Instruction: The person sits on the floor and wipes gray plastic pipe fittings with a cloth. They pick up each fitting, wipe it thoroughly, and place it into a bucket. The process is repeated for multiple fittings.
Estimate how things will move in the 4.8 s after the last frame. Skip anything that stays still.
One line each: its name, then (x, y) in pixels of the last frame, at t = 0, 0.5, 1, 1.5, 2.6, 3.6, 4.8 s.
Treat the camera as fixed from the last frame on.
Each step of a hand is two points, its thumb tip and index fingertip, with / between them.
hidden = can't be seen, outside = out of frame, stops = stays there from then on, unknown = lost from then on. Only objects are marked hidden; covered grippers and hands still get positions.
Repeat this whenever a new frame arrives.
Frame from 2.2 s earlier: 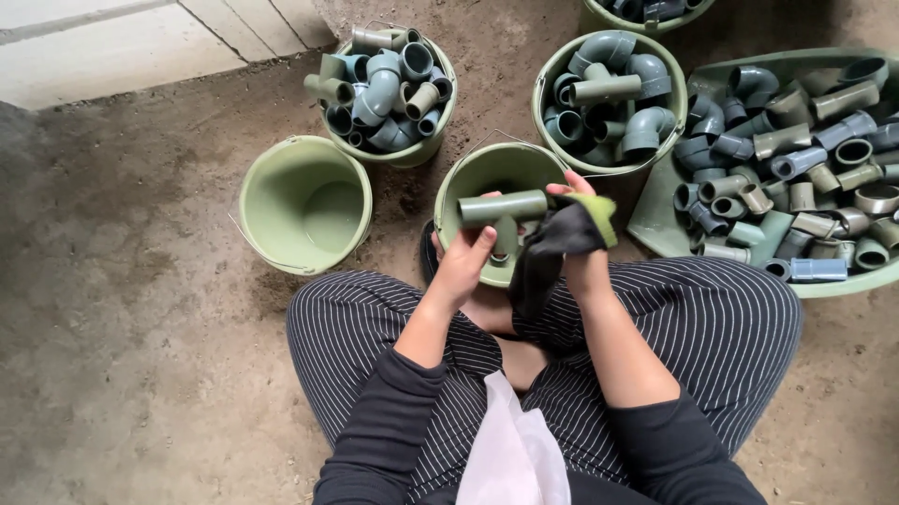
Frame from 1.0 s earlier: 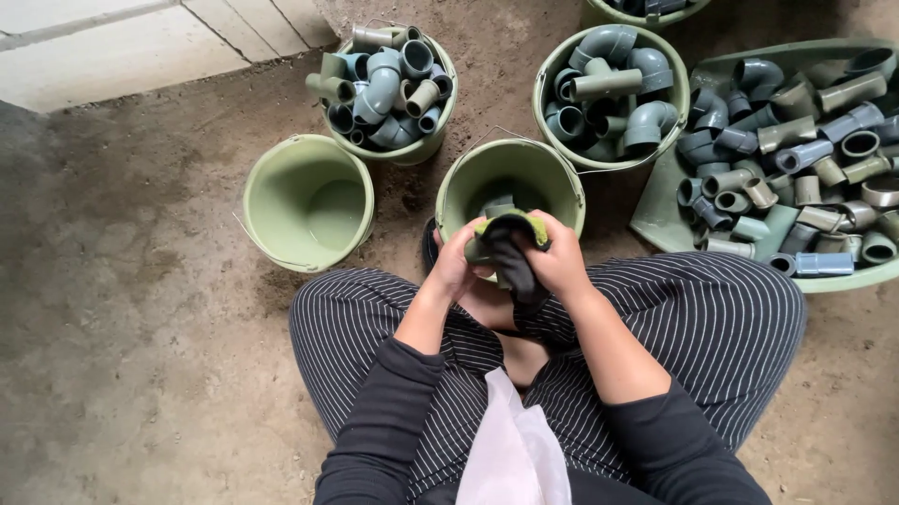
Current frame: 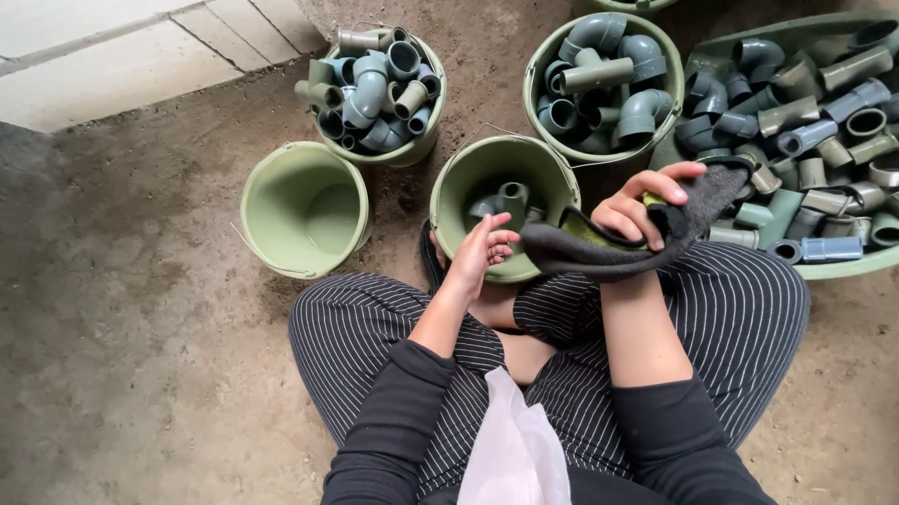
green and dark gray cloth: (632, 238) (587, 173) (579, 138) (560, 222) (552, 219) (525, 243) (561, 222)
glossy gray tee pipe fitting: (597, 73) (597, 73) (591, 72) (504, 199) (500, 219) (500, 240) (507, 228)
left hand: (487, 215)/(507, 214) (489, 219)/(509, 223) (489, 222)/(509, 227) (460, 221)/(479, 199) (495, 225)/(485, 200) (522, 258)/(507, 221) (485, 224)/(510, 211)
right hand: (686, 193)/(705, 172) (634, 122)/(610, 100) (618, 41)/(595, 5) (556, 198)/(544, 149) (583, 207)/(579, 159) (530, 208)/(532, 223) (550, 236)/(535, 230)

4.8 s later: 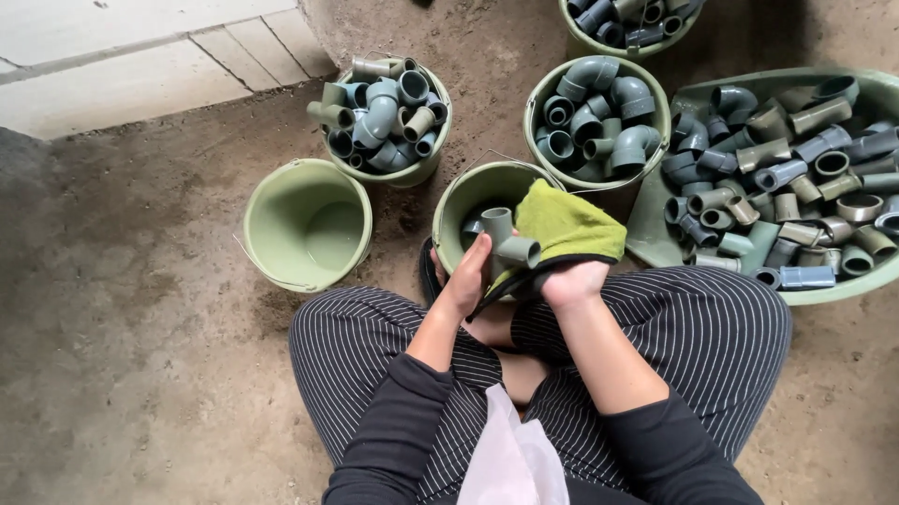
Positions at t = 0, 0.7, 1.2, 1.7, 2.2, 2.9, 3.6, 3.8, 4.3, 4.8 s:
green and dark gray cloth: (562, 236) (506, 251) (536, 247) (496, 256) (519, 259) (525, 256) (523, 252) (503, 259) (513, 281) (530, 272)
glossy gray tee pipe fitting: (508, 241) (507, 255) (505, 266) (500, 260) (495, 256) (513, 249) (498, 253) (474, 236) (498, 232) (466, 224)
left hand: (488, 236)/(512, 225) (502, 272)/(505, 245) (525, 276)/(512, 249) (490, 258)/(493, 245) (481, 237)/(488, 242) (462, 242)/(482, 229) (480, 233)/(484, 223) (453, 226)/(457, 215) (489, 237)/(458, 198) (438, 227)/(438, 203)
right hand: (551, 248)/(536, 243) (511, 243)/(515, 256) (554, 226)/(532, 231) (487, 274)/(489, 231) (524, 261)/(518, 259) (527, 249)/(523, 248) (530, 250)/(519, 248) (490, 260)/(491, 235) (518, 243)/(502, 243) (525, 227)/(503, 228)

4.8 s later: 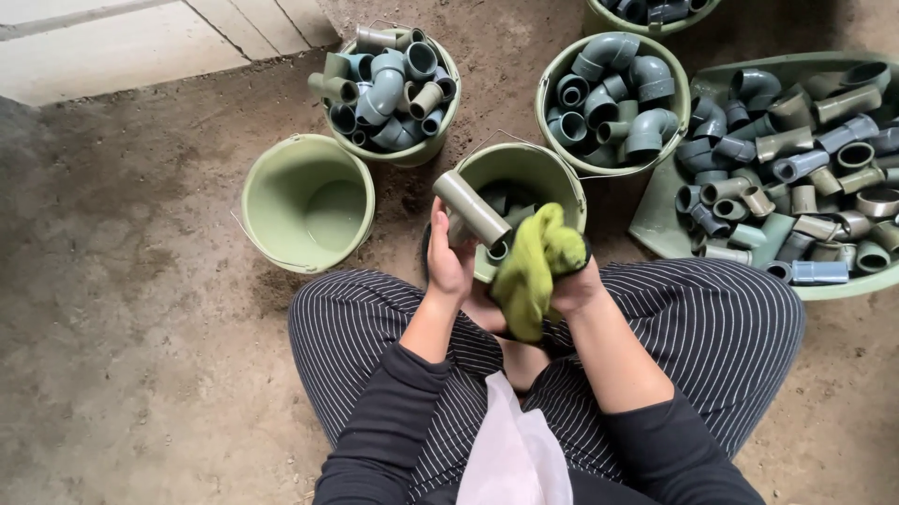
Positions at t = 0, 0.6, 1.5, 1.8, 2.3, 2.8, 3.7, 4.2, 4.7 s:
green and dark gray cloth: (537, 264) (544, 245) (488, 255) (515, 238) (511, 246) (535, 252) (515, 255) (593, 204) (605, 175)
glossy gray tee pipe fitting: (471, 210) (514, 234) (460, 205) (469, 209) (501, 225) (509, 255) (508, 249) (508, 245) (497, 232)
left hand: (441, 213)/(442, 188) (520, 253)/(518, 212) (436, 217)/(451, 218) (445, 209)/(459, 209) (494, 235)/(482, 236) (491, 230)/(502, 224) (493, 234)/(508, 216) (482, 220)/(496, 215) (473, 215)/(456, 205)
right hand: (533, 216)/(509, 217) (545, 211)/(522, 208) (498, 268)/(500, 216) (502, 255)/(527, 207) (499, 237)/(513, 227) (528, 234)/(521, 227) (517, 228)/(522, 229) (597, 188)/(584, 179) (612, 157)/(600, 146)

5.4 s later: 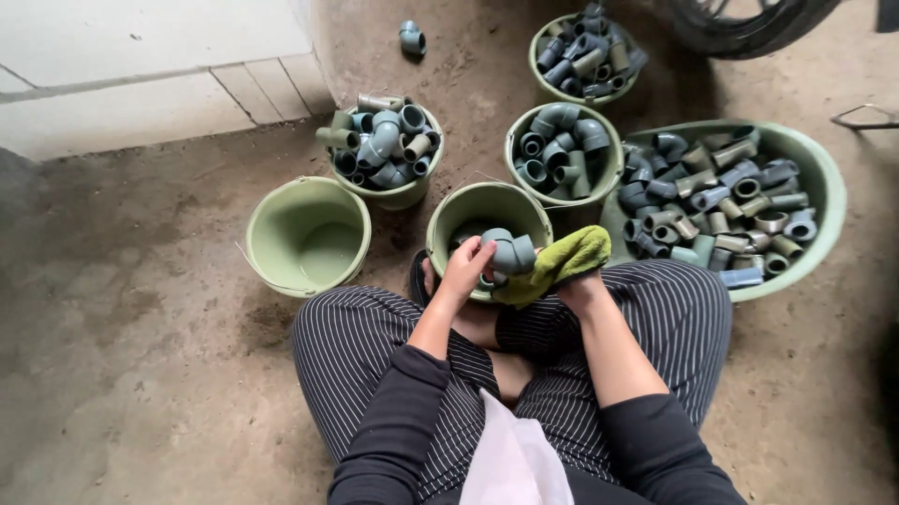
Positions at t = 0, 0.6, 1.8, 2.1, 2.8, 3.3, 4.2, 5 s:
green and dark gray cloth: (559, 264) (573, 147) (579, 113) (598, 130) (539, 121) (475, 179) (495, 242) (487, 170)
blue-gray elbow pipe fitting: (507, 252) (442, 247) (431, 224) (413, 229) (439, 251) (462, 222) (459, 208) (464, 210)
green plastic bucket: (489, 240) (489, 240) (465, 177) (445, 189) (461, 235) (476, 210) stops
left hand: (491, 243)/(493, 246) (429, 224)/(439, 229) (438, 216)/(419, 212) (421, 220)/(401, 217) (454, 236)/(429, 246) (443, 193)/(462, 214) (466, 216)/(453, 198) (445, 184)/(457, 180)
right hand: (563, 244)/(553, 228) (608, 134)/(598, 113) (644, 126)/(629, 82) (641, 153)/(622, 108) (538, 164)/(513, 125) (501, 190)/(468, 155) (483, 223)/(504, 227) (494, 154)/(486, 143)

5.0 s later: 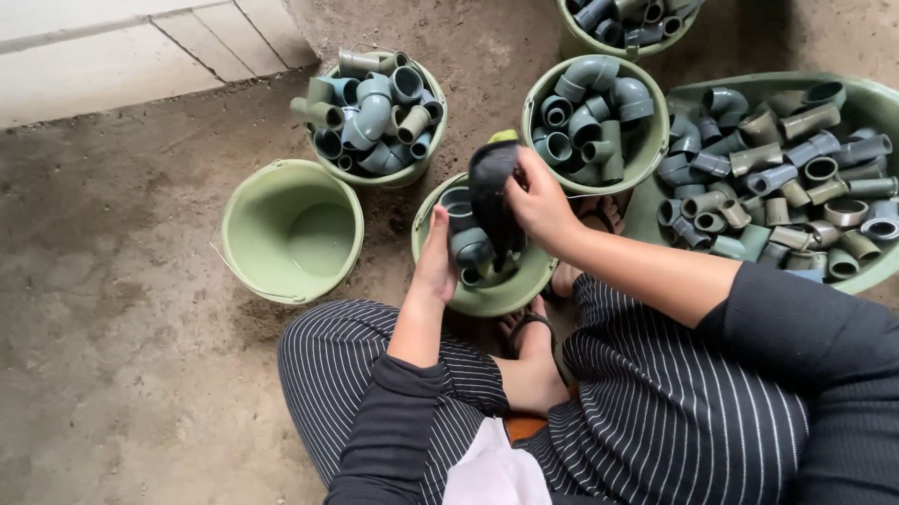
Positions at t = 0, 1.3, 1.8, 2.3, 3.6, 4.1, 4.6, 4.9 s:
green and dark gray cloth: (494, 189) (488, 240) (514, 223) (486, 273) (453, 237) (479, 249) (498, 215) (495, 200)
blue-gray elbow pipe fitting: (466, 231) (472, 234) (475, 221) (471, 252) (461, 247) (455, 232) (461, 233) (473, 233)
left hand: (443, 206)/(457, 192) (465, 220)/(468, 227) (483, 215)/(460, 192) (472, 219)/(496, 247) (449, 224)/(473, 225) (434, 216)/(492, 220) (446, 230)/(461, 190) (479, 250)/(465, 199)
right hand: (504, 170)/(494, 156) (488, 234)/(480, 204) (522, 208)/(517, 199) (512, 253)/(481, 247) (475, 278)/(445, 226) (496, 252)/(492, 219) (478, 183)/(485, 181) (472, 232)/(482, 173)

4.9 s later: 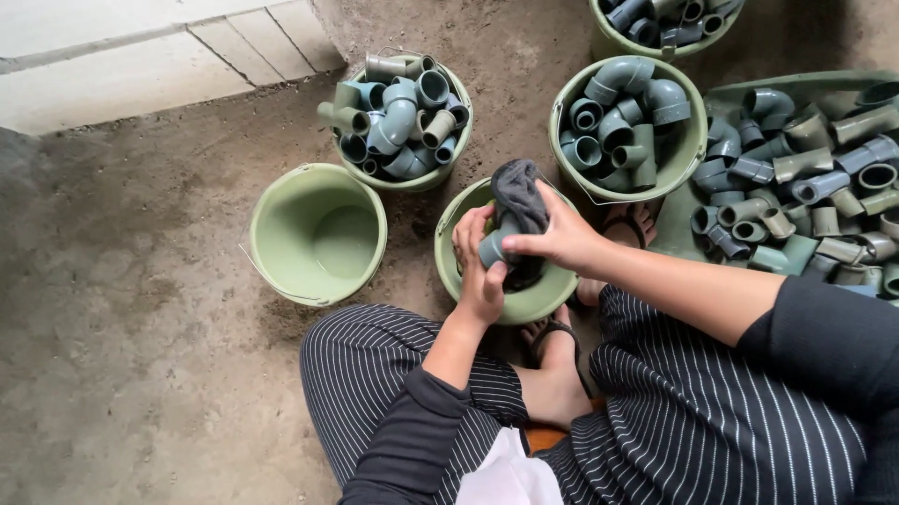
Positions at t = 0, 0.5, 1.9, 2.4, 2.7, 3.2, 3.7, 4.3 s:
green and dark gray cloth: (520, 213) (551, 220) (582, 231) (592, 228) (520, 264) (562, 195) (487, 239) (517, 237)
blue-gray elbow pipe fitting: (496, 247) (516, 241) (516, 239) (518, 242) (514, 242) (507, 240) hidden hidden
gray-green tee pipe fitting: (639, 156) (639, 156) (639, 156) (620, 135) (487, 214) (469, 218) (470, 231) (471, 249)
left hand: (501, 265)/(488, 212) (487, 265)/(503, 210) (513, 250)/(497, 228) (520, 248)/(507, 226) (475, 212)/(499, 221) (456, 219)/(454, 206) (503, 218)/(491, 196) (532, 258)/(516, 223)
right hand: (495, 246)/(507, 185) (557, 174)/(553, 216) (620, 185)/(613, 162) (632, 171)/(632, 166) (543, 246)/(502, 227) (554, 141)/(541, 158) (498, 255)/(502, 198) (526, 206)/(533, 201)

